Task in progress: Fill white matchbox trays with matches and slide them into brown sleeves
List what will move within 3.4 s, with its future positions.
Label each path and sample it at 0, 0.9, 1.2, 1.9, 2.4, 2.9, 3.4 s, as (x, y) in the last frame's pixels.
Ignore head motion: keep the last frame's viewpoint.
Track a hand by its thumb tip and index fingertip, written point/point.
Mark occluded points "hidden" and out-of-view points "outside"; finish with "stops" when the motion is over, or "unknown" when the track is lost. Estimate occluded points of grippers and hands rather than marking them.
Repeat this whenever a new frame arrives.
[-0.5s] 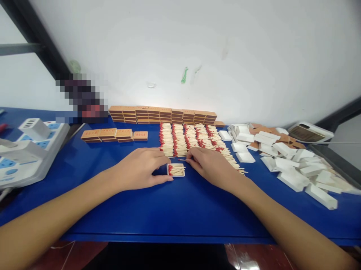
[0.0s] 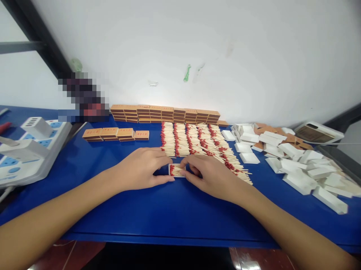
white matchbox tray with matches: (178, 170) (177, 171) (178, 172) (177, 170) (177, 170) (177, 170) (167, 174)
left hand: (173, 178)/(170, 168) (173, 178)/(170, 168) (173, 179)/(169, 169) (173, 177)/(168, 168) (173, 178)/(168, 169) (172, 179)/(167, 169) (161, 182)/(158, 173)
right hand: (183, 171)/(183, 171) (186, 162)/(183, 163) (188, 158)/(186, 159) (188, 158)/(190, 159) (184, 166)/(184, 168) (181, 169)/(182, 172) (173, 159)/(173, 161)

